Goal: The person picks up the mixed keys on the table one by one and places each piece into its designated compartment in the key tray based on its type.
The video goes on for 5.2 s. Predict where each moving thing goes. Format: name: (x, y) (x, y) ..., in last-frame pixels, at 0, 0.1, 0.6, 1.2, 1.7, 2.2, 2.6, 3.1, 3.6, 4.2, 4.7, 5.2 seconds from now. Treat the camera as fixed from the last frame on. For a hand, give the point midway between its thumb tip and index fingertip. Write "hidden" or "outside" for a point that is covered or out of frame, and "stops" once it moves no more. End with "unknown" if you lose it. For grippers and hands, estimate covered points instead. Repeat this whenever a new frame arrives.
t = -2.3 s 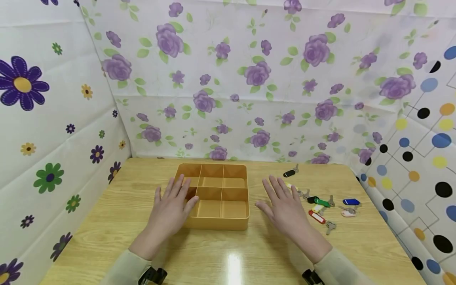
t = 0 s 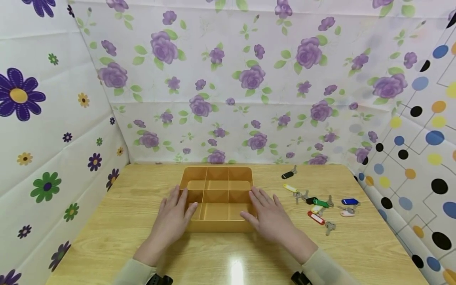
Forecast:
orange six-compartment tray: (217, 198) (219, 197) (228, 197) (234, 197) stops
left hand: (190, 194) (193, 194) (203, 194) (208, 193) (203, 192) stops
right hand: (243, 200) (245, 200) (255, 199) (261, 200) (262, 200) unknown

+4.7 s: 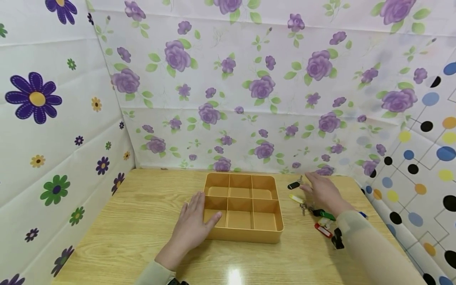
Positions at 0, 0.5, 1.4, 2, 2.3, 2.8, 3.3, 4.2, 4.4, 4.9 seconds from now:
right hand: (298, 179) (297, 181) (294, 185) (297, 189) (296, 190) (295, 189) (296, 186) (297, 181) (297, 180) (292, 177)

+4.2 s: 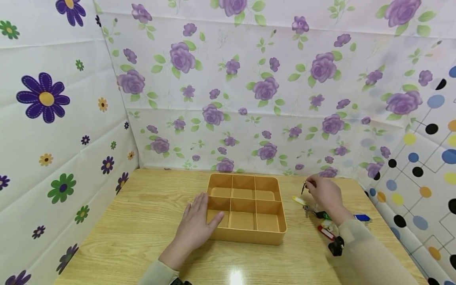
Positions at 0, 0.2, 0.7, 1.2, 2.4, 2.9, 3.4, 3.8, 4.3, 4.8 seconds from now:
key with black tag: (304, 188) (303, 187) (298, 184) (289, 181) (260, 181) (246, 183) (236, 184) (233, 184) (230, 185) (229, 186)
right hand: (301, 182) (300, 182) (295, 178) (287, 174) (259, 174) (244, 176) (235, 178) (231, 178) (229, 178) (227, 179)

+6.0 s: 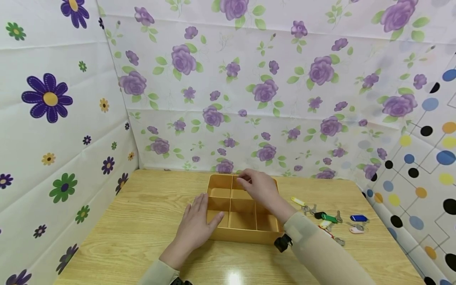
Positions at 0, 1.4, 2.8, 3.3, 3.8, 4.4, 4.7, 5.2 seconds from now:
right hand: (234, 178) (272, 181) (310, 196) (316, 205) (315, 209) (315, 212) stops

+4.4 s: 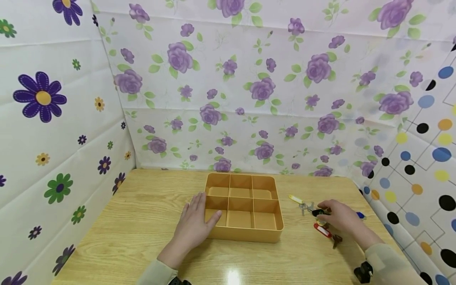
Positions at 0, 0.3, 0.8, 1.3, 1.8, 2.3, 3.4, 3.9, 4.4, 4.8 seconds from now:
key with black tag: (315, 211) (315, 211) (314, 212) (313, 211) (312, 211) (312, 210) (310, 201) (306, 198) (302, 195) (298, 191)
right hand: (312, 210) (312, 210) (312, 212) (312, 211) (312, 213) (313, 213) (308, 203) (304, 199) (301, 196) (297, 192)

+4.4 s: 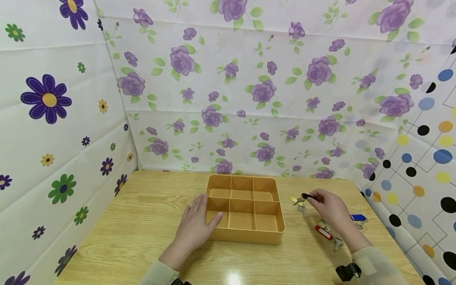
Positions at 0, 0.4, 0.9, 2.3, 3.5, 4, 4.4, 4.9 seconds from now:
key with black tag: (303, 197) (300, 193) (294, 188) (278, 180) (255, 178) (247, 177) (238, 178) (230, 180)
right hand: (302, 198) (299, 193) (293, 188) (278, 180) (255, 178) (248, 178) (239, 178) (230, 180)

